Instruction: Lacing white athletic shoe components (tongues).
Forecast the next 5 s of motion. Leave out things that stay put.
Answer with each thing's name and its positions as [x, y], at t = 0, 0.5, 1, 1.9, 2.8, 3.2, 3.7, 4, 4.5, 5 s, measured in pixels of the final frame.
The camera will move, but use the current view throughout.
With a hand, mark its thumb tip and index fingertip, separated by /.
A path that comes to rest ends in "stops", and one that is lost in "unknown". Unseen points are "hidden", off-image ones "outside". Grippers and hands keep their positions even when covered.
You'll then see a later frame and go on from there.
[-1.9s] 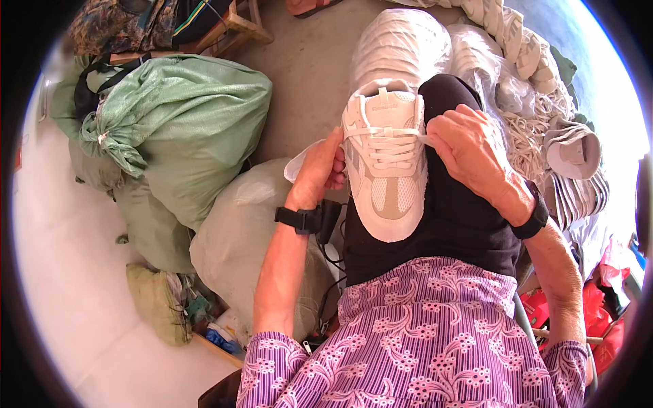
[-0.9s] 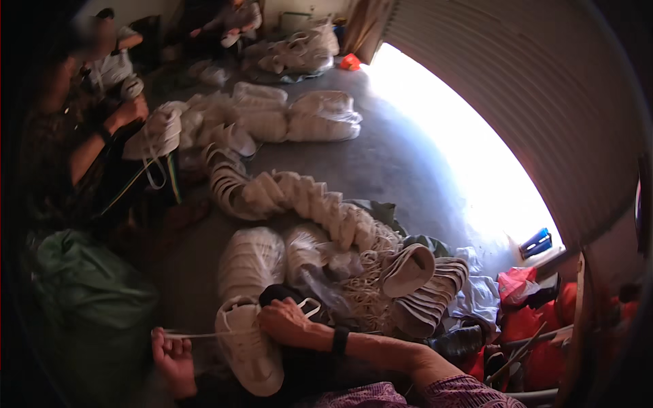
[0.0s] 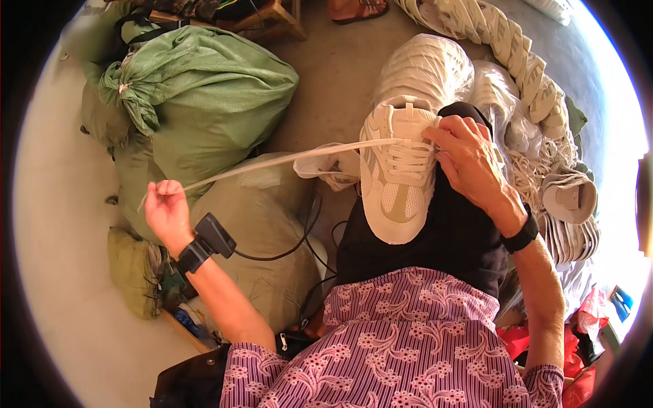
flat white shoelace: [404, 148] [407, 147] [405, 148] [403, 163] [405, 147] [405, 147] [425, 150] [430, 152] [419, 131] [437, 138]
left hand: [148, 181]/[152, 186] [382, 125]/[381, 126] [379, 136]/[372, 138] [378, 135]/[379, 142] [283, 108]/[297, 94] [347, 116]/[362, 121] [432, 135]/[429, 140] [425, 144]/[428, 151] [429, 140]/[424, 140] [431, 151]/[429, 145]
right hand: [446, 150]/[431, 135] [446, 150]/[431, 134] [444, 151]/[431, 134] [400, 128]/[397, 128] [439, 112]/[436, 108] [560, 127]/[562, 117] [455, 152]/[455, 150] [447, 150]/[448, 148] [443, 150]/[444, 144] [446, 109]/[449, 111]

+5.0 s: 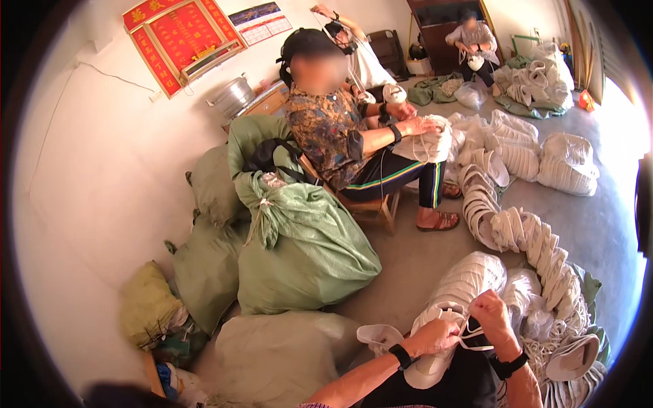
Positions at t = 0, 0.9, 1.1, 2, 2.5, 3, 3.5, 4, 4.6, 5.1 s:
flat white shoelace: [461, 328] [468, 331] [465, 331] [474, 329] [444, 329] stops
left hand: [456, 337]/[456, 333] [463, 332]/[459, 337] [463, 324]/[459, 332] [470, 334]/[470, 329] [408, 281]/[412, 287] [346, 280]/[346, 290] [326, 291]/[329, 294] [325, 283]/[332, 283] [428, 318]/[421, 323] [438, 316]/[426, 319]

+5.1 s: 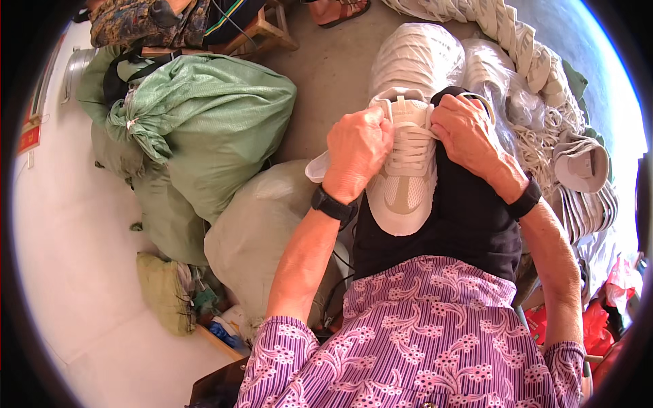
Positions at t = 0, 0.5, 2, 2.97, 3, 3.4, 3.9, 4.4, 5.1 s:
flat white shoelace: [409, 136] [405, 140] [413, 135] [409, 141] [409, 140] [422, 139] [422, 140] [408, 133] [408, 135]
left hand: [387, 118]/[372, 127] [375, 126]/[375, 140] [350, 110]/[365, 96] [367, 126]/[368, 143] [367, 122]/[367, 141] [413, 114]/[405, 110] [417, 119]/[415, 119] [267, 71]/[262, 74] [382, 138]/[375, 136]
right hand: [437, 127]/[441, 126] [393, 118]/[384, 113] [488, 101]/[488, 97] [492, 83]/[494, 84] [491, 83]/[492, 83] [446, 126]/[446, 123] [438, 129]/[438, 123] [446, 135]/[446, 129] [448, 126]/[450, 122]

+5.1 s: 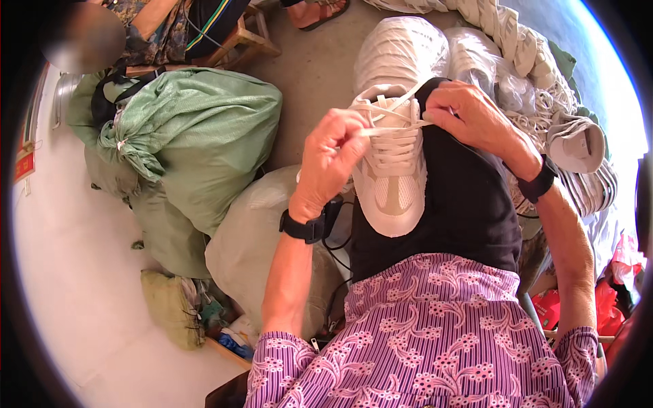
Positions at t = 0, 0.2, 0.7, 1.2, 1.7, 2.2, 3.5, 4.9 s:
left hand: [368, 138]/[360, 137] [361, 158]/[350, 158] [359, 98]/[358, 88] [367, 109]/[370, 99] [348, 116]/[351, 119] [325, 119]/[325, 127] [228, 127]/[241, 129] [355, 113]/[354, 118]
right hand: [435, 119]/[437, 115] [399, 111]/[396, 107] [395, 116]/[384, 112] [390, 125]/[384, 119] [482, 105]/[484, 103] [512, 98]/[510, 97] [422, 112]/[427, 114] [423, 112]/[423, 111]

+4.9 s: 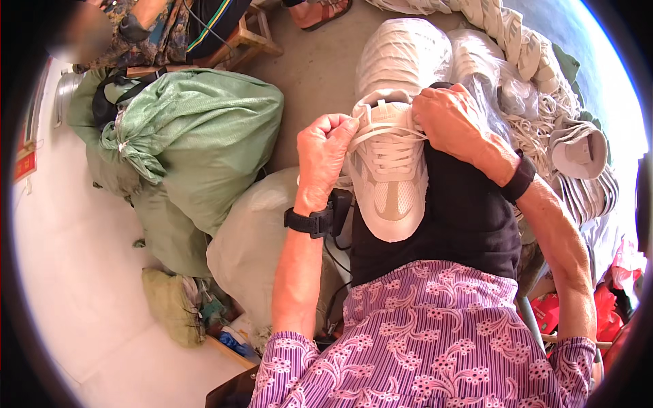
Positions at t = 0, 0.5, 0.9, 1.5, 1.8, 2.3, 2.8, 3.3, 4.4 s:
left hand: [356, 118]/[355, 123] [355, 126]/[353, 130] [371, 114]/[358, 117] [363, 124]/[365, 132] [365, 117]/[368, 126] [363, 108]/[365, 108] [368, 101]/[365, 95] [403, 120]/[406, 112] [334, 80]/[332, 79]
right hand: [425, 117]/[425, 117] [423, 118]/[421, 115] [420, 112]/[422, 111] [382, 117]/[374, 115] [382, 118]/[377, 112] [449, 86]/[455, 86] [427, 112]/[427, 111] [425, 120]/[421, 114] [422, 130]/[414, 124]

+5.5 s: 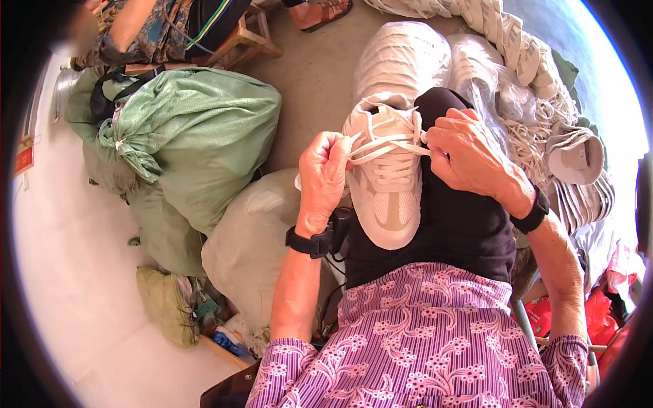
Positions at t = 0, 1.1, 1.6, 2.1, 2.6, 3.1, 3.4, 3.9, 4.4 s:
white sneaker upper: [386, 171] [385, 171] [387, 171] [387, 170] [387, 172] [383, 168] [317, 127] [76, 183] [58, 151]
white sneaker upper: [299, 181] [299, 181] [299, 181] [299, 181] [299, 181] [301, 150] [302, 135] [304, 106] [350, 97]
flat white shoelace: [390, 145] [389, 140] [389, 141] [392, 139] [390, 138] [383, 135] [274, 89] hidden hidden
left hand: [348, 138]/[352, 147] [346, 128]/[353, 131] [346, 125]/[354, 129] [354, 124]/[359, 129] [352, 123]/[357, 129] [367, 119]/[354, 118] [255, 99]/[285, 87] [71, 114]/[101, 76] [31, 165]/[37, 134]
right hand: [443, 152]/[447, 154] [437, 137]/[436, 137] [408, 96]/[408, 97] [411, 82]/[411, 78] [429, 125]/[431, 125] [449, 132]/[448, 126] [475, 112]/[472, 108] [367, 110]/[358, 89] [369, 30]/[361, 31]

